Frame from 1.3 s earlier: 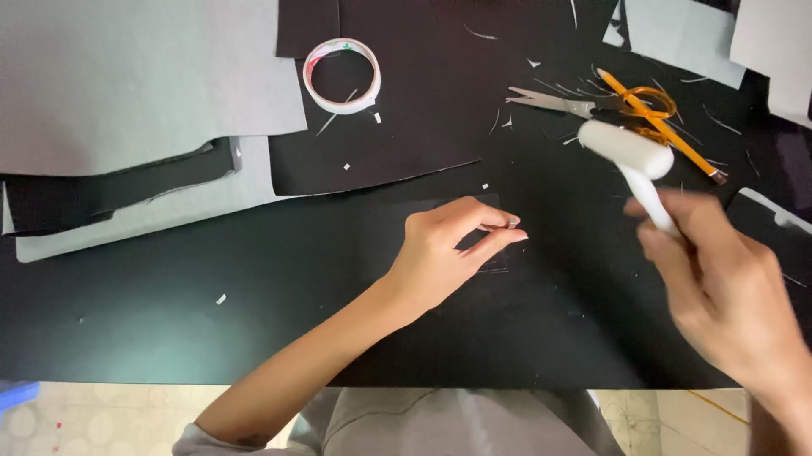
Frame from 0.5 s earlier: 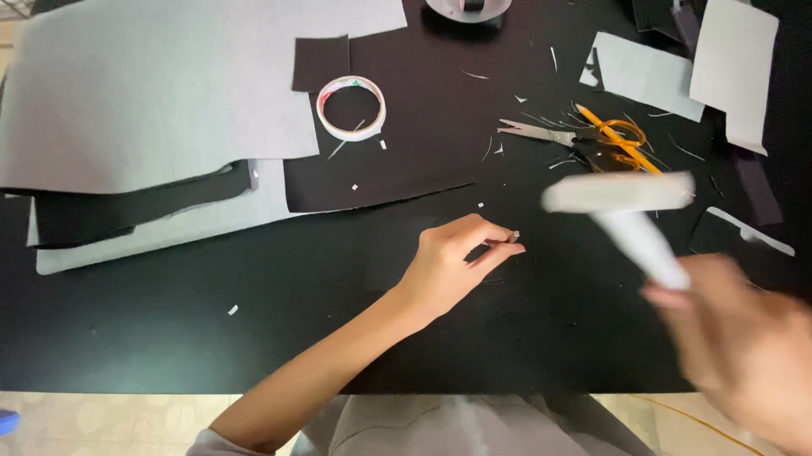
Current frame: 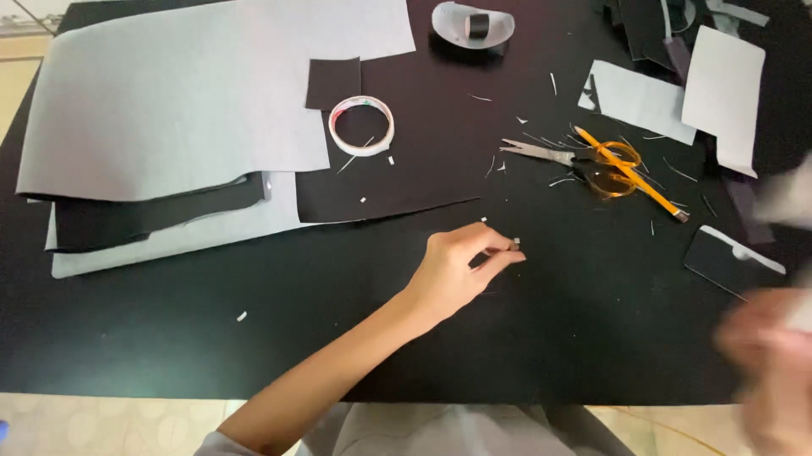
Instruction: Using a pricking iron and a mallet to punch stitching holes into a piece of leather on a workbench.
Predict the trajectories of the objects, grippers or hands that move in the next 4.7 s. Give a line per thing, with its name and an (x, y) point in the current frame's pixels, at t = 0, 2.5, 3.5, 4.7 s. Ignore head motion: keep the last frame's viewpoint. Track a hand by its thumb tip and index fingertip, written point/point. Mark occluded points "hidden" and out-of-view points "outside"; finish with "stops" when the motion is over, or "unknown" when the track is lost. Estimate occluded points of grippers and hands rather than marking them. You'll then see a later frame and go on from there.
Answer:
white mallet: (799, 260) (673, 263) (551, 226) (551, 226)
metal pricking iron: (511, 246) (518, 261) (529, 261) (548, 271)
left hand: (520, 263)/(509, 261) (525, 269)/(509, 267) (487, 285)/(491, 278) (471, 295)/(493, 281)
right hand: (727, 312)/(685, 311) (705, 332)/(665, 319) (512, 271)/(515, 267) (519, 283)/(516, 281)

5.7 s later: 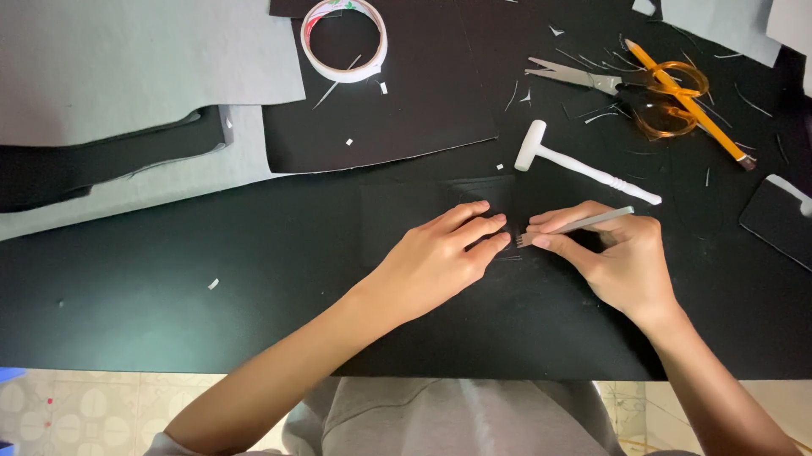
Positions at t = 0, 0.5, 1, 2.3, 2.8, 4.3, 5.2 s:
metal pricking iron: (575, 224) (573, 225) (566, 222) (528, 222) (572, 221) (582, 229) (577, 228)
black leather wallet piece with pockets: (440, 223) (440, 223) (440, 223) (442, 243) (450, 242) (440, 229) (440, 226)
left hand: (476, 248)/(499, 236) (476, 249)/(500, 237) (474, 250)/(500, 237) (540, 220)/(536, 196) (494, 280)/(505, 260) (470, 258)/(484, 258) (475, 255)/(484, 255)
right hand: (536, 238)/(532, 239) (535, 239)/(530, 239) (527, 242)/(527, 237) (511, 240)/(515, 233) (542, 243)/(540, 233) stops

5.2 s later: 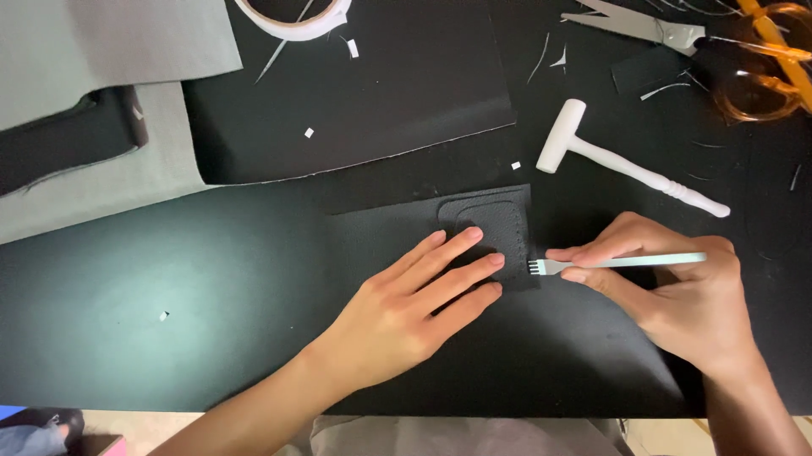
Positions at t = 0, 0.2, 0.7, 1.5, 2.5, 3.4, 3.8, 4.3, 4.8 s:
white mallet: (619, 165) (619, 165) (619, 165) (619, 165) (617, 161) (705, 286) (687, 291) (699, 282) outside
metal pricking iron: (617, 262) (616, 263) (609, 269) (576, 279) (554, 294) (567, 296) (556, 295) (563, 294) (568, 292)
left hand: (478, 291)/(489, 292) (480, 291)/(489, 293) (477, 289)/(489, 293) (542, 331)/(542, 284) (556, 293)/(552, 302) (561, 308)/(563, 311) (556, 310)/(555, 306) (561, 307)/(555, 308) (563, 306)/(553, 309)
right hand: (564, 273)/(566, 267) (563, 273)/(569, 269) (557, 276)/(565, 271) (554, 273)/(552, 278) (654, 196)/(670, 169) (793, 360)/(772, 327) (753, 381)/(745, 349) outside outside

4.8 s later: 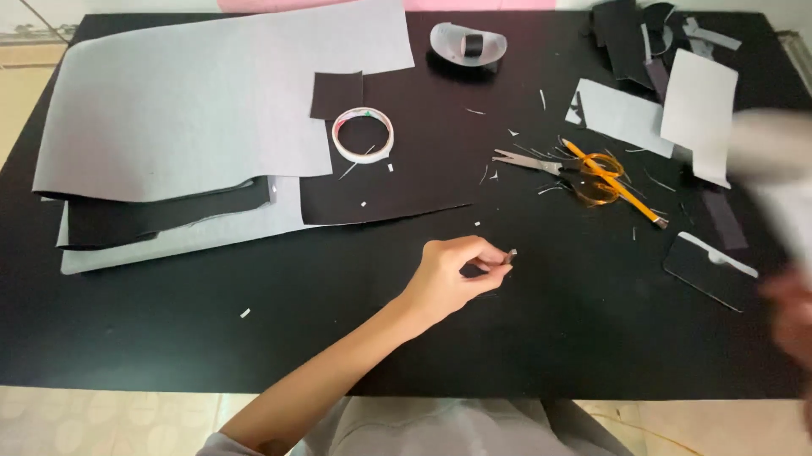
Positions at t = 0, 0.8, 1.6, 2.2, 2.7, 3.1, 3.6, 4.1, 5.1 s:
white mallet: (789, 209) (771, 252) (542, 212) (527, 211) stops
metal pricking iron: (507, 257) (507, 258) (505, 257) (504, 261) (515, 265) (534, 267) stops
left hand: (508, 269)/(501, 266) (506, 272)/(499, 267) (505, 269)/(495, 269) (506, 266)/(495, 269) (484, 283)/(486, 270) (473, 286)/(474, 281) (472, 286)/(479, 279) (472, 288)/(479, 278) (469, 287)/(474, 290)
right hand: (744, 283)/(706, 290) (633, 332)/(626, 321) (573, 243)/(581, 253) (496, 263)/(499, 255) (498, 270)/(500, 263) (506, 275)/(507, 273) (511, 278)/(511, 278) stops

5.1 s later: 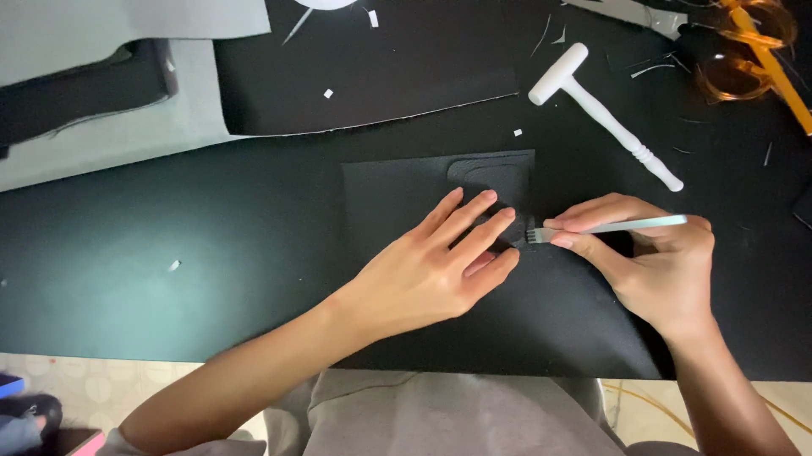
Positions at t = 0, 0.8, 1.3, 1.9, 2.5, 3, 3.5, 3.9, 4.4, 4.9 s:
left hand: (490, 245)/(497, 253) (504, 258)/(515, 243) stops

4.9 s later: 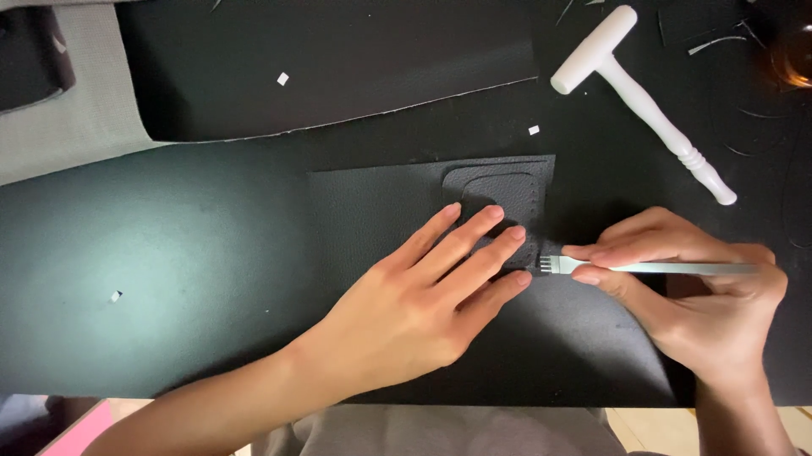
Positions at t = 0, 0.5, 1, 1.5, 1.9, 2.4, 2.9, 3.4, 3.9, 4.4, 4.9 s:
white mallet: (636, 98) (636, 98) (636, 98) (636, 98) (636, 98) (636, 98) (636, 98) (638, 102) (781, 226) (746, 304) (672, 289)
metal pricking iron: (648, 267) (646, 268) (647, 278) (642, 286) (634, 291) (612, 300) (585, 320) (579, 313) (586, 307) stops
left hand: (507, 293)/(519, 276) (506, 293)/(518, 276) (507, 294)/(520, 277) (510, 293)/(521, 275) (508, 291)/(522, 277) (508, 288)/(527, 279) (608, 329)/(612, 321) (589, 315)/(586, 317) (594, 311)/(588, 315) (596, 321)/(599, 309) (596, 331)/(594, 317)
right hand: (570, 272)/(594, 259) (568, 271)/(590, 262) (566, 273)/(585, 271) (559, 275)/(582, 274) (563, 272)/(576, 277) (560, 269)/(562, 285) (584, 280)/(600, 272) (683, 149)/(703, 143) outside/(788, 281) outside (732, 393)/(772, 393)

